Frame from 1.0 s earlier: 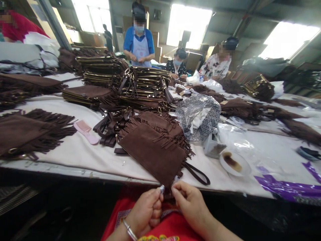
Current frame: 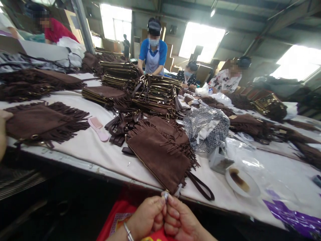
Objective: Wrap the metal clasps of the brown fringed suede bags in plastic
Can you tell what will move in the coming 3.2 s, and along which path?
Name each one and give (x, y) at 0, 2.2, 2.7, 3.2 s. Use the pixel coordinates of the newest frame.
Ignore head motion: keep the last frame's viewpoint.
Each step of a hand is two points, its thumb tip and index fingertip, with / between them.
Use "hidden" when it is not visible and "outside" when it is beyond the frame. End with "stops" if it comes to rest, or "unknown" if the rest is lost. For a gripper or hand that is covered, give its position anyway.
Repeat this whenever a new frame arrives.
brown fringed suede bag: (160, 159) (185, 67) (163, 77) (163, 77)
brown fringed suede bag: (168, 129) (168, 129) (168, 129) (165, 136)
left hand: (167, 197)/(162, 212) (239, 58)/(225, 61) (175, 130)/(174, 130) (166, 160)/(168, 160)

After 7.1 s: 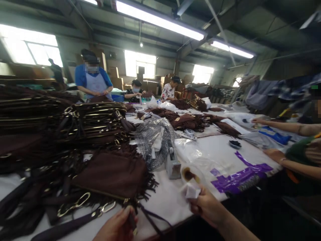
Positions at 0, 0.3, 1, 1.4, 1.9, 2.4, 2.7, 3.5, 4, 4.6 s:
brown fringed suede bag: hidden (108, 183) (103, 184) (101, 183) (105, 182) (104, 183) (103, 182) (102, 184) (102, 186) (101, 190)
clear plastic sleeve: (191, 189) (136, 222) (137, 227) outside outside outside outside outside outside outside
right hand: (186, 194)/(184, 194) (132, 227)/(135, 224) (137, 204)/(145, 212) (140, 236)/outside outside (139, 239)/outside (140, 240)/outside outside (131, 239)/outside (125, 240)/outside

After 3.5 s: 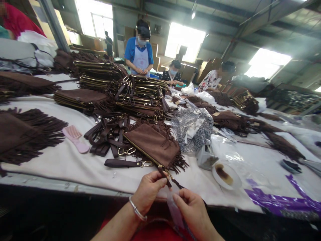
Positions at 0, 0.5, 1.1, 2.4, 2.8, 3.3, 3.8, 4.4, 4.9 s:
clear plastic sleeve: (174, 208) (174, 206) (174, 204) (163, 200) (151, 190) (152, 183) (155, 173) (156, 179) (153, 187)
left hand: (169, 181)/(169, 177) (168, 181)/(168, 178) (167, 183)/(167, 179) (160, 185)/(157, 186) (151, 176)/(149, 182) (157, 170)/(154, 181) (158, 171)/(156, 176) (159, 178)/(155, 182) (156, 175)/(150, 182)
right hand: (174, 196)/(177, 205) (171, 190)/(172, 199) (169, 189)/(169, 195) (160, 179)/(161, 181) (156, 185)/(159, 188) (155, 178)/(157, 183) (165, 177)/(161, 175) (161, 179)/(159, 184) (161, 185)/(153, 179)

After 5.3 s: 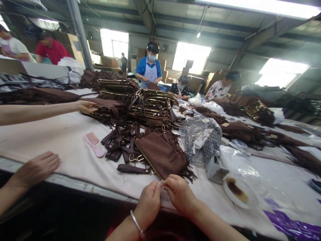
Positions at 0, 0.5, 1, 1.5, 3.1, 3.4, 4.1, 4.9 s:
clear plastic sleeve: (164, 193) (160, 188) (163, 191) (164, 188) hidden (162, 188) (163, 189) (166, 195)
piece of clear tape: hidden hidden hidden hidden (224, 170) (215, 180) hidden hidden
right hand: (166, 186)/(164, 190) (165, 185)/(157, 186) (166, 184)/(161, 187) (170, 182)/(167, 184) (227, 174)/(228, 177) (216, 184)/(217, 188) (164, 189)/(166, 194) (168, 195)/(168, 192)

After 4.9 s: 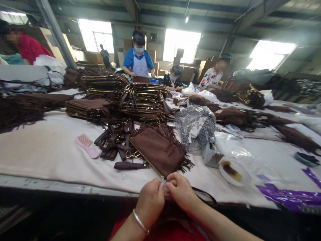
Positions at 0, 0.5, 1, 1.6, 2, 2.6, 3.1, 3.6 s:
clear plastic sleeve: (164, 185) (165, 184) (160, 191) (162, 191) (162, 191) (165, 200) (163, 190) (162, 186)
left hand: (161, 183)/(162, 191) (165, 184)/(164, 192) (159, 186)/(161, 192) (161, 187)/(161, 195) (167, 194)/(167, 201) (167, 197)/(170, 207) (164, 189)/(163, 201) (165, 174)/(163, 177)
right hand: (167, 185)/(166, 182) (168, 187)/(168, 184) (172, 182)/(171, 186) (160, 189)/(164, 190) (173, 186)/(171, 191) (163, 185)/(170, 192) (169, 189)/(168, 192) (186, 203)/(183, 200)

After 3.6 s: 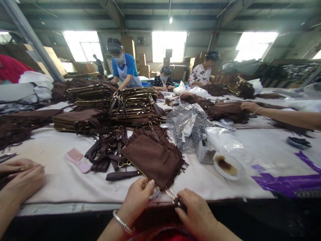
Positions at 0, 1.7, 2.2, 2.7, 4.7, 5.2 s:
brown fringed suede bag: (152, 159) hidden (124, 143) (143, 147) stops
clear plastic sleeve: (154, 193) hidden hidden (136, 184) stops
clear plastic sleeve: hidden hidden hidden (186, 157) (177, 204) (175, 214)
left hand: (156, 181)/(155, 183) outside outside (153, 180)/(157, 177) (163, 227)/(166, 230) (163, 192)/(164, 190)

